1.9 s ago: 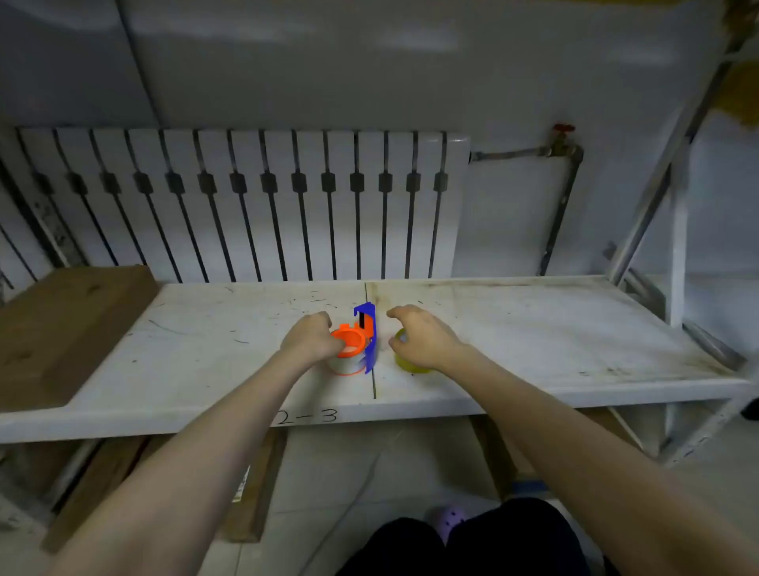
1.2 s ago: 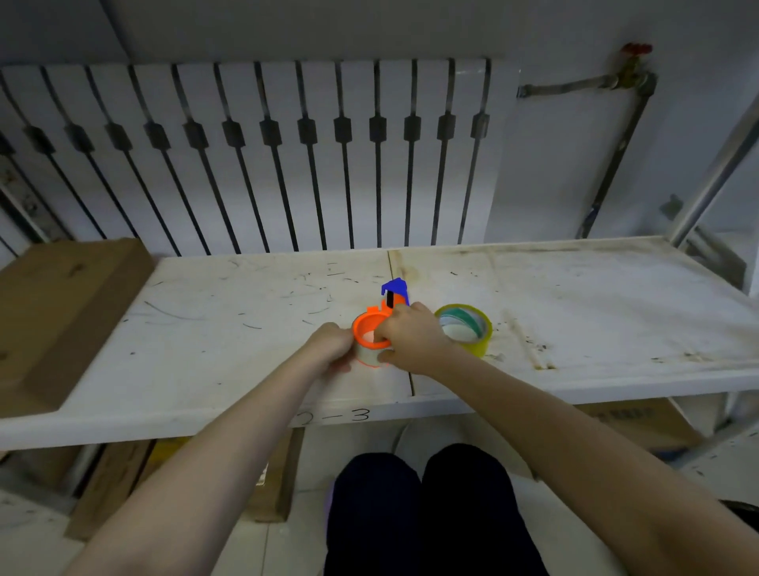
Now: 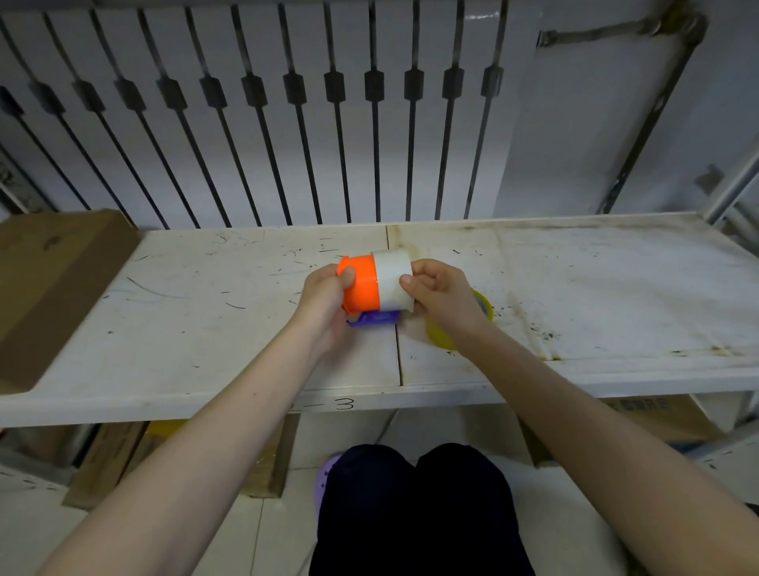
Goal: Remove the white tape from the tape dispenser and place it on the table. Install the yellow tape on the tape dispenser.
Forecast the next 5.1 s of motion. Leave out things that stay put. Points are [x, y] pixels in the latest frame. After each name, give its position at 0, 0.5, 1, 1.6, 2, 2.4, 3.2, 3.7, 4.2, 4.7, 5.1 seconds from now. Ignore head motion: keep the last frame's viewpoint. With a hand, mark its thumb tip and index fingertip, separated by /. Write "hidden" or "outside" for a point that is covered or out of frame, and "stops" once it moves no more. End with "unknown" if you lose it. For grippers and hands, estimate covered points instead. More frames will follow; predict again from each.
orange and blue tape dispenser: [362, 291] [374, 291] [384, 292] [382, 308] [386, 308] [387, 306] [396, 317] [391, 317] [400, 316] [393, 318] [411, 312]
white tape roll: [393, 280] [463, 235] [533, 280] [595, 295] stops
yellow tape roll: [460, 321] [460, 321] [460, 321] [460, 321] [456, 313] [465, 272] [436, 292] [411, 311] [421, 315] [409, 319] [410, 316]
left hand: [351, 270]/[358, 266] [355, 253]/[351, 265] [369, 263]/[369, 271] [350, 292]/[343, 301] [362, 297]/[349, 304] [377, 296]/[362, 303] [383, 319]/[376, 311] [389, 317]/[383, 312] [386, 314]/[395, 317] [382, 311]/[391, 312] [391, 312]/[403, 313]
right hand: [404, 277]/[402, 278] [476, 251]/[464, 248] [543, 293]/[525, 290] [571, 323]/[578, 293] [442, 337]/[448, 322] [458, 283]/[458, 272] [443, 290]/[437, 298] [419, 309]/[423, 326] [433, 318]/[429, 317] [425, 328]/[418, 333] [422, 331]/[426, 300]

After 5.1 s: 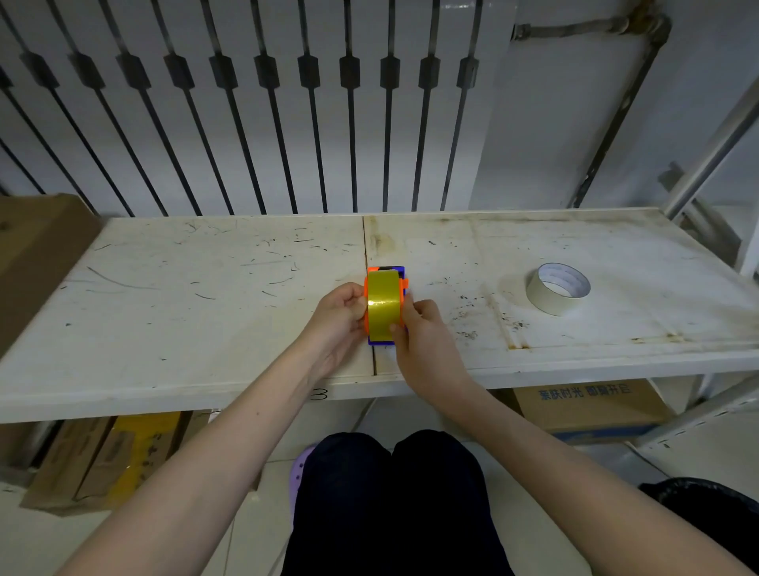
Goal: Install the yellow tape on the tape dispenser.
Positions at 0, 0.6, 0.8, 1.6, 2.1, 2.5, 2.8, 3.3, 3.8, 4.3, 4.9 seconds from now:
orange and blue tape dispenser: [384, 302] [402, 270] [386, 289] [383, 287] [394, 291] stops
yellow tape roll: [383, 305] [395, 302] [383, 311] [378, 315] [380, 325] [380, 323] [386, 327] [383, 329] stops
left hand: [365, 301]/[376, 303] [390, 311]/[402, 295] [384, 310]/[393, 300] [382, 279]/[388, 291] [382, 298]/[385, 294] [385, 305]/[391, 301] [398, 311]/[400, 301] [398, 312]/[399, 304] [386, 324]/[393, 315] [383, 310]/[384, 300] [373, 307]/[383, 304]
right hand: [395, 320]/[400, 290] [393, 296]/[397, 315] [404, 304]/[423, 285] [377, 293]/[381, 281] [394, 289]/[396, 287] [394, 294]/[390, 285] [405, 295]/[392, 287] [403, 293]/[392, 303] [401, 291]/[395, 293] stops

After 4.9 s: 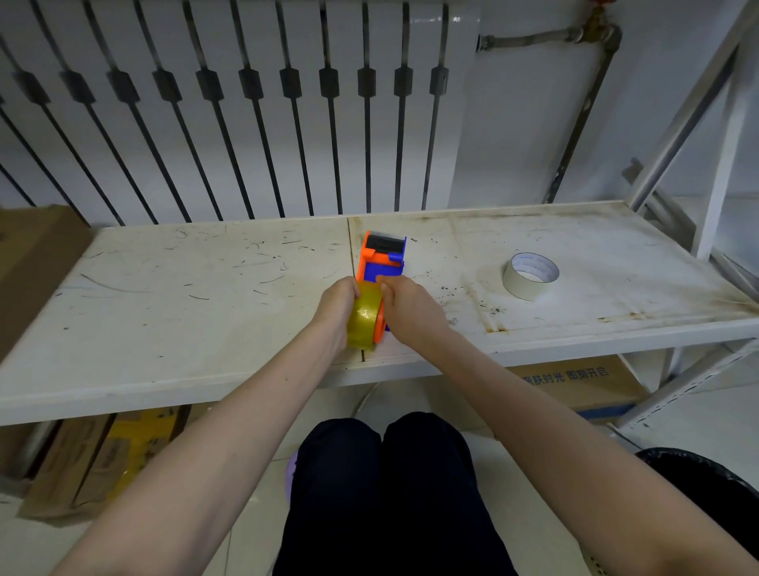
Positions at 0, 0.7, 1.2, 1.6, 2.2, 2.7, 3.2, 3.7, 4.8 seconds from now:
left hand: [358, 296]/[367, 292] [368, 300]/[371, 291] [375, 301]/[380, 293] [377, 302]/[381, 295] [364, 335]/[371, 314] [363, 331]/[371, 315] [374, 318]/[377, 302] [369, 325]/[375, 306] [381, 314]/[380, 301]
right hand: [382, 281]/[380, 286] [382, 283]/[381, 291] [385, 285]/[379, 298] [390, 282]/[383, 285] [359, 294]/[356, 294] [368, 293]/[370, 297] [382, 298]/[374, 270] [376, 292]/[368, 291] [387, 284]/[385, 287]

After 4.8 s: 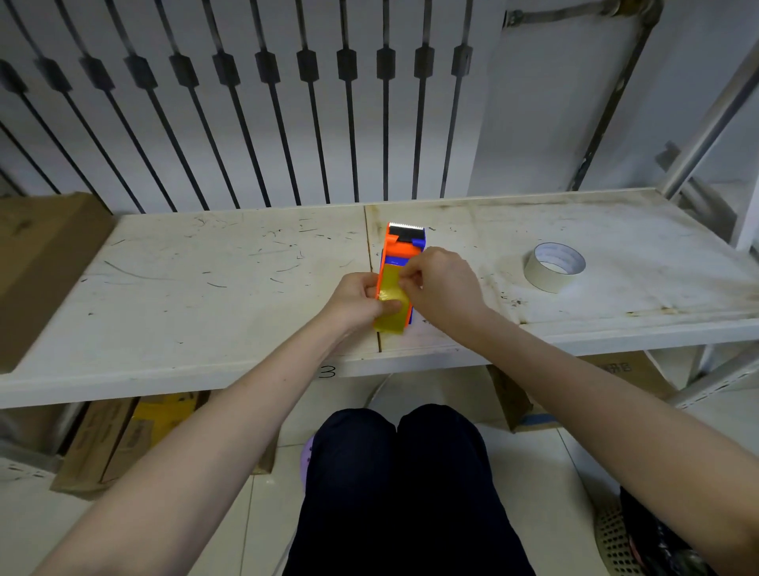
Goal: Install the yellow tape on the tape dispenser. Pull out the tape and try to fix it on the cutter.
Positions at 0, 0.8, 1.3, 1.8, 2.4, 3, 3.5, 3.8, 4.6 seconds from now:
orange and blue tape dispenser: [398, 270] [397, 272] [399, 270] [396, 291] [400, 298] [395, 300] [395, 301] [393, 300] [392, 315]
yellow tape roll: [393, 299] [404, 301] [404, 300] [399, 299] [403, 299] [396, 304] [388, 301] [381, 290] [372, 308]
left hand: [398, 305]/[397, 292] [414, 304]/[409, 293] [413, 318]/[412, 293] [403, 296]/[397, 289] [412, 311]/[402, 290] [403, 302]/[394, 295] [408, 299]/[387, 284] [403, 309]/[385, 286] [402, 302]/[384, 278]
right hand: [406, 274]/[403, 277] [421, 281]/[412, 288] [409, 289]/[404, 279] [416, 267]/[411, 272] [416, 245]/[410, 249] [423, 235]/[419, 240] [398, 216]/[396, 220] [410, 210]/[405, 215] [395, 218]/[392, 225]

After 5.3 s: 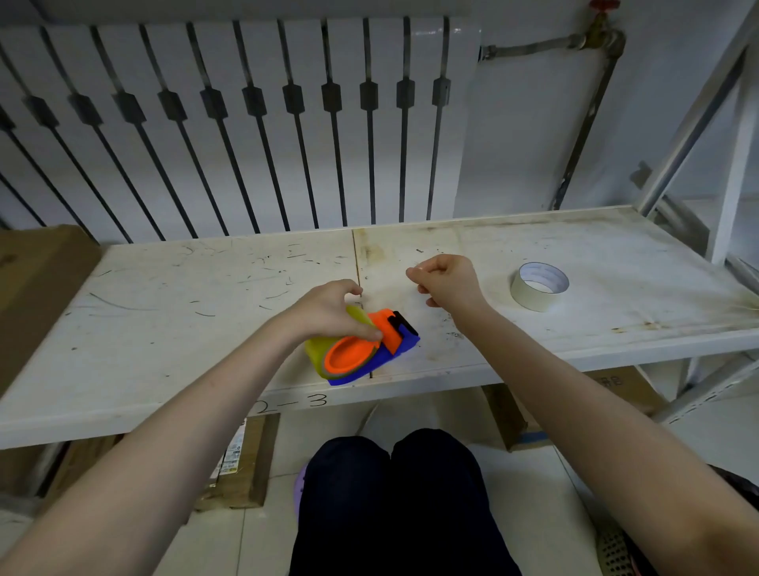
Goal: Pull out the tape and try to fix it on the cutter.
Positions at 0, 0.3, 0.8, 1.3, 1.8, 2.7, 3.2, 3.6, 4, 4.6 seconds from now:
orange and blue tape dispenser: [368, 348] [368, 348] [357, 350] [346, 346] [362, 345] stops
left hand: [381, 334]/[364, 289] [394, 338]/[378, 301] [375, 341]/[359, 280] [376, 332]/[356, 299] [361, 326]/[339, 302] [372, 338]/[337, 323] [373, 339]/[339, 321] [363, 348]/[337, 314] [398, 332]/[390, 294] [389, 345]/[399, 312]
right hand: [410, 270]/[417, 277] [415, 270]/[422, 278] [413, 250]/[416, 256] [408, 226]/[410, 234] [394, 220]/[398, 223] [395, 227]/[394, 232] [406, 228]/[408, 233] [422, 279]/[428, 285] [421, 296]/[426, 304] [428, 314]/[435, 323]

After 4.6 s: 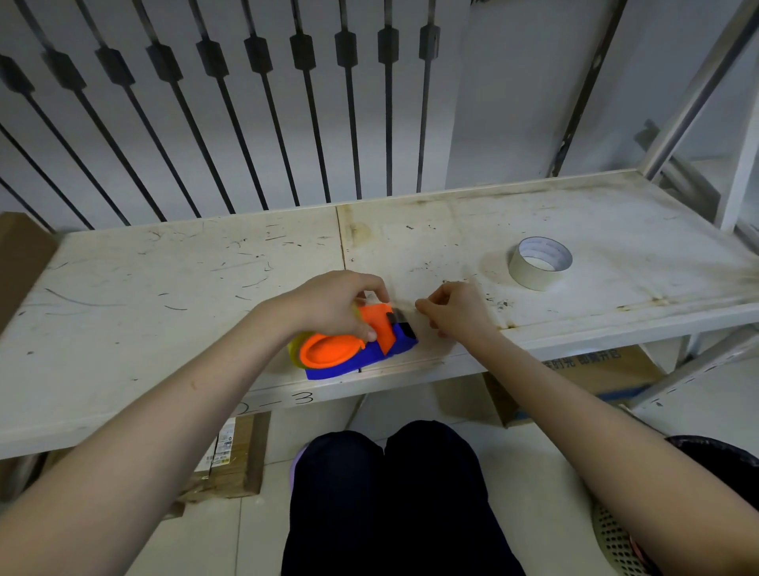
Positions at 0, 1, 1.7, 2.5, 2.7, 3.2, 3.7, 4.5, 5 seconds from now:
left hand: [378, 338]/[388, 299] [377, 334]/[386, 316] [377, 326]/[396, 321] [379, 333]/[382, 294] [377, 331]/[384, 295] [380, 330]/[389, 288] [382, 331]/[391, 277] [368, 323]/[361, 248] [356, 319]/[358, 278]
right hand: [420, 299]/[427, 309] [415, 298]/[423, 308] [415, 294]/[421, 303] [431, 305]/[438, 321] [434, 300]/[438, 310] [440, 290]/[441, 300] [447, 282]/[449, 290] [456, 235]/[456, 244] [427, 275]/[441, 280]

